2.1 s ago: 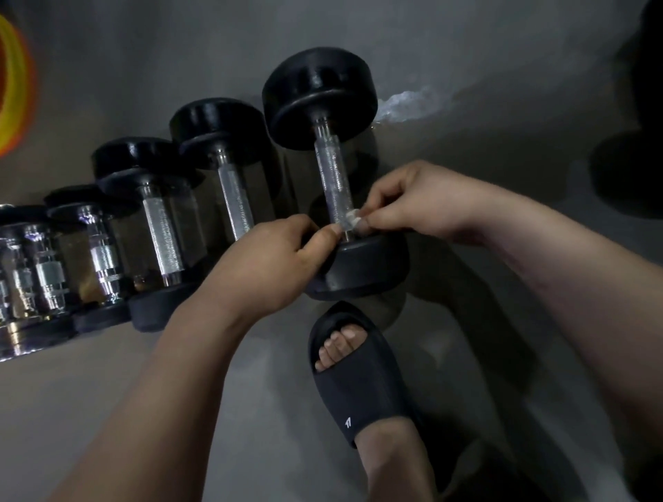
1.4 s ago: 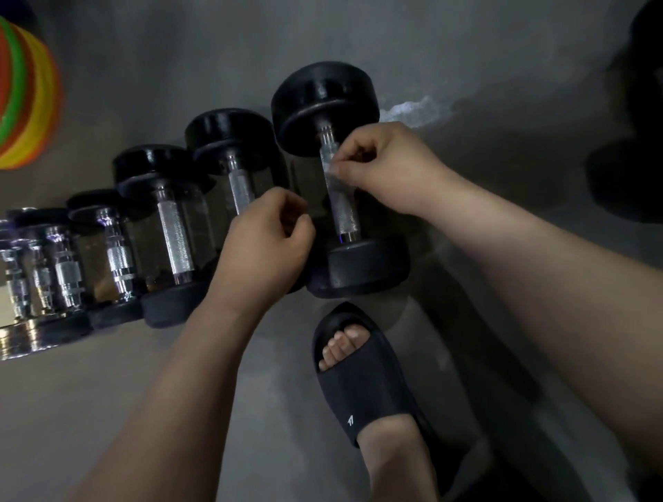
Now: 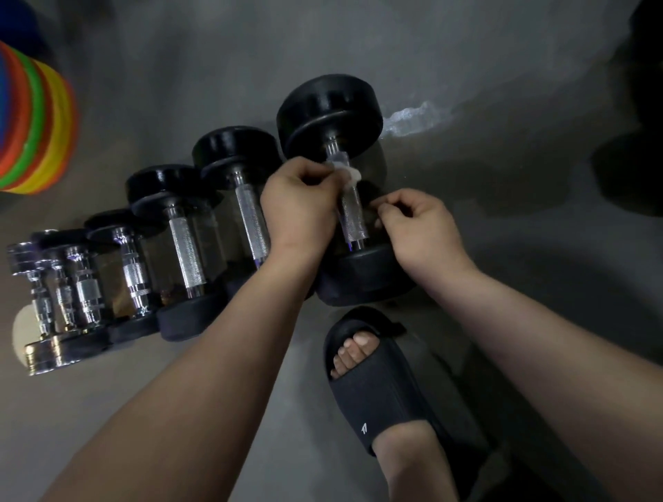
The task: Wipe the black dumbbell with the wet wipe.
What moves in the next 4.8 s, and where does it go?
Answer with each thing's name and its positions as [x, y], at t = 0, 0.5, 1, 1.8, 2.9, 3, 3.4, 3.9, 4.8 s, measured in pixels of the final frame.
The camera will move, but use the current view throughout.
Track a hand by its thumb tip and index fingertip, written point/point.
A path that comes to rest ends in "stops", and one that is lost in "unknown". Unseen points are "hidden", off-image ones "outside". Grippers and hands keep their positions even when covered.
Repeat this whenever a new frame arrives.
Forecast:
white wet wipe: [347, 176] [333, 156] [352, 222] [358, 194] [335, 156] [342, 154] [341, 164] [352, 164] [350, 232]
left hand: [351, 170]/[340, 176] [339, 155]/[324, 173] [359, 218]/[337, 233] [356, 193]/[356, 204] [349, 160]/[352, 164] [355, 152]/[354, 159] [326, 159]/[343, 170] [356, 151]/[358, 160] [354, 239]/[343, 247]
right hand: [382, 206]/[370, 208] [384, 205]/[375, 217] [387, 204]/[376, 218] [388, 203]/[376, 217] [390, 206]/[376, 220] [390, 206]/[376, 220] [388, 206]/[373, 219] [390, 205]/[374, 219] [398, 203]/[390, 214]

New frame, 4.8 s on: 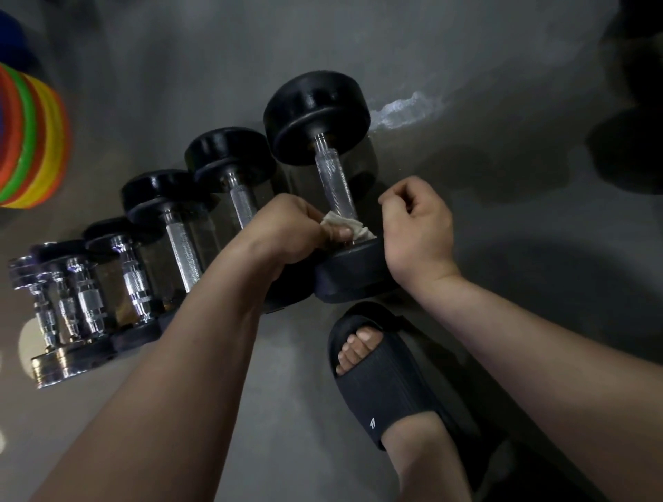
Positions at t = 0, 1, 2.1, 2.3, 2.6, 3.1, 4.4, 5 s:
white wet wipe: [347, 227] [352, 201] [351, 211] [352, 212] [349, 213] [328, 161] [322, 152] [343, 180]
left hand: [351, 234]/[340, 243] [338, 201]/[337, 203] [332, 208]/[328, 206] [331, 206]/[326, 210] [334, 213]/[332, 212] [349, 265]/[328, 257] stops
right hand: [393, 195]/[385, 207] [362, 178]/[360, 188] [359, 195]/[366, 184] [363, 194]/[362, 191] [338, 200]/[351, 204] [325, 147]/[343, 174] [310, 141]/[324, 161] [323, 173]/[334, 184]

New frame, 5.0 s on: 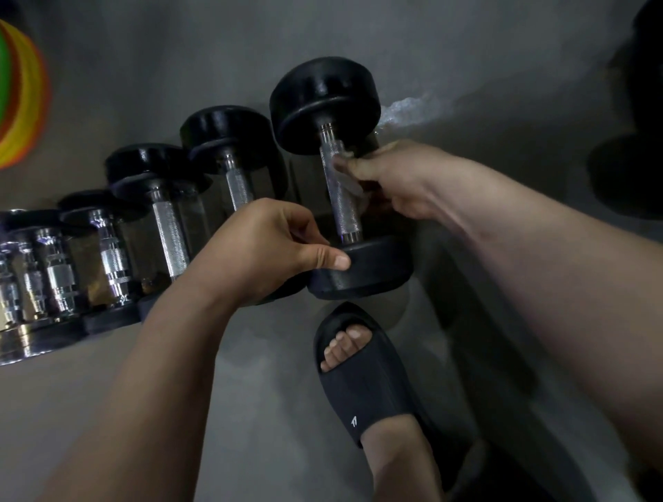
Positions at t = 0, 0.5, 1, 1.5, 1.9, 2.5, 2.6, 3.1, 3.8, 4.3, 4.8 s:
white wet wipe: [347, 174] [351, 216] [333, 155] [350, 223] [364, 214] [340, 226] [340, 222] [339, 211] [319, 171] [349, 172] [439, 169]
left hand: [350, 261]/[327, 253] [350, 261]/[325, 253] [350, 260]/[326, 253] [351, 261]/[326, 253] [355, 262]/[328, 254] [353, 262]/[326, 254] [353, 261]/[326, 253] [348, 261]/[324, 253] [343, 259]/[326, 256] [343, 259]/[321, 257] [387, 200]/[370, 195]
right hand: [328, 164]/[336, 177] [328, 215]/[368, 215] [308, 162]/[337, 157] [330, 240]/[357, 229] [355, 218]/[368, 217] [340, 227]/[337, 223] [343, 222]/[338, 213] [353, 208]/[338, 195] [320, 168]/[311, 159] [351, 179]/[344, 170] [449, 160]/[439, 152]

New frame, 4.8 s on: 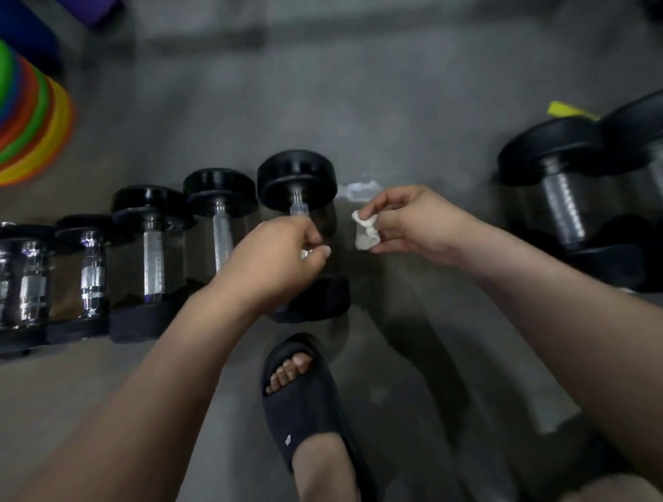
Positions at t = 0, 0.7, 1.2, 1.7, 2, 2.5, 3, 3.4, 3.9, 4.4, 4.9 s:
white wet wipe: [366, 230] outside [620, 188] [575, 179] [572, 185] [579, 206] [577, 200] [584, 233] [583, 228] [560, 184] [607, 212]
left hand: [329, 245]/[318, 241] [539, 164]/[521, 165] [540, 205]/[529, 192] [551, 149]/[546, 116] [542, 148]/[542, 116] [537, 149]/[538, 116] [537, 150]/[539, 117] [537, 152]/[539, 119] [545, 150]/[532, 122] [545, 144]/[514, 128] [611, 206]/[604, 189]
right hand: [373, 226]/[364, 219] outside [627, 187]/[616, 173] [579, 184]/[566, 184] [571, 192]/[562, 190] [582, 211]/[568, 206] [580, 199]/[569, 196] [588, 234]/[580, 232] [586, 226]/[577, 223] [562, 187]/[552, 186] [611, 206]/[622, 205]

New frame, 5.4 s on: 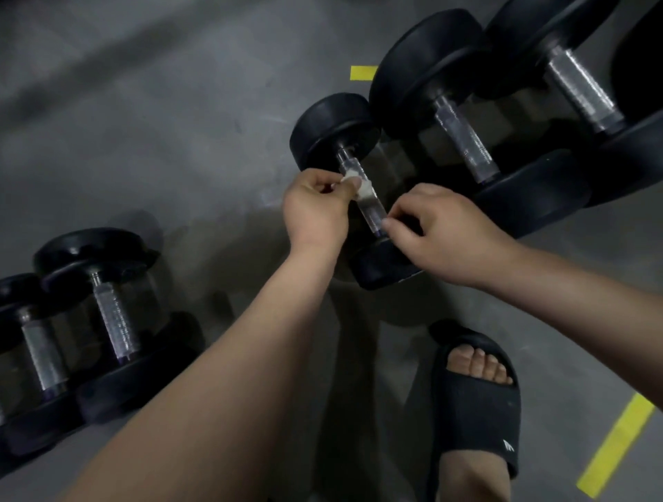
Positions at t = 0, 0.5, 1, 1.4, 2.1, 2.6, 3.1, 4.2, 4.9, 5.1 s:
white wet wipe: [357, 185] [353, 178] [344, 162] [349, 162] [375, 212] [377, 209] [364, 199] [344, 168] [368, 221] [343, 200]
small black dumbbell with chrome handle: [363, 193] [363, 193] [363, 193] [363, 193] [363, 193] [363, 193] [363, 193] [363, 193] [354, 194] [342, 200]
left hand: [358, 177]/[345, 183] [356, 185]/[351, 179] [339, 158]/[340, 159] [341, 165]/[346, 162] [360, 215]/[370, 208] [370, 212]/[374, 208] [365, 203]/[360, 203] [355, 163]/[348, 177] [372, 222]/[360, 228] [349, 193]/[331, 205]
right hand: [384, 222]/[391, 229] [381, 273]/[381, 226] [380, 275]/[381, 226] [388, 286]/[383, 218] [406, 279]/[403, 207] [409, 280]/[415, 211] [409, 279]/[416, 209] [405, 284]/[406, 208] [399, 290]/[403, 217] [395, 288]/[388, 225]

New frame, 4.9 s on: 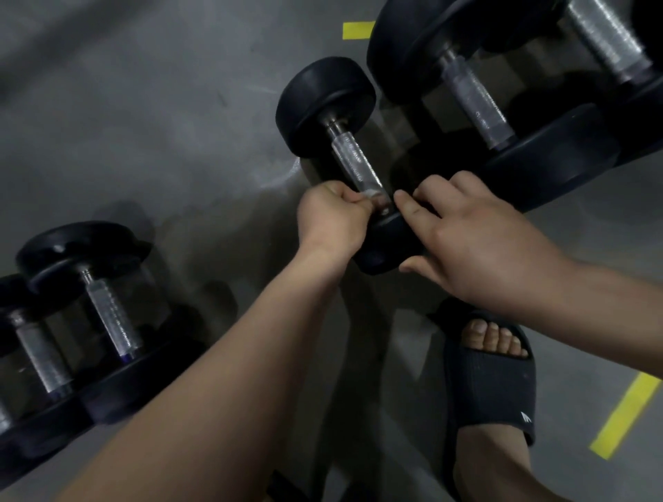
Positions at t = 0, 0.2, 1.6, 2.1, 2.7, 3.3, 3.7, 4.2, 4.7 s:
white wet wipe: [373, 197] [345, 175] [321, 191] [312, 195] [289, 182] [278, 214] [288, 242] [281, 247] [275, 253]
small black dumbbell with chrome handle: [357, 168] [346, 176] [317, 196] [307, 201] [296, 211] [271, 224] [266, 227] [254, 236] [240, 246]
left hand: [378, 197]/[365, 205] [351, 168]/[332, 182] [314, 189]/[315, 172] [290, 204]/[303, 188] [269, 194]/[281, 167] [254, 223]/[268, 200] [276, 248]/[288, 239] [277, 265]/[296, 257] [261, 257]/[272, 242]
right hand: [411, 269]/[412, 190] [407, 267]/[397, 200] [377, 279]/[363, 228] [376, 280]/[345, 241] [358, 291]/[332, 243] [329, 303]/[310, 249] [331, 309]/[333, 235] [335, 316]/[317, 244] [293, 306]/[300, 273]

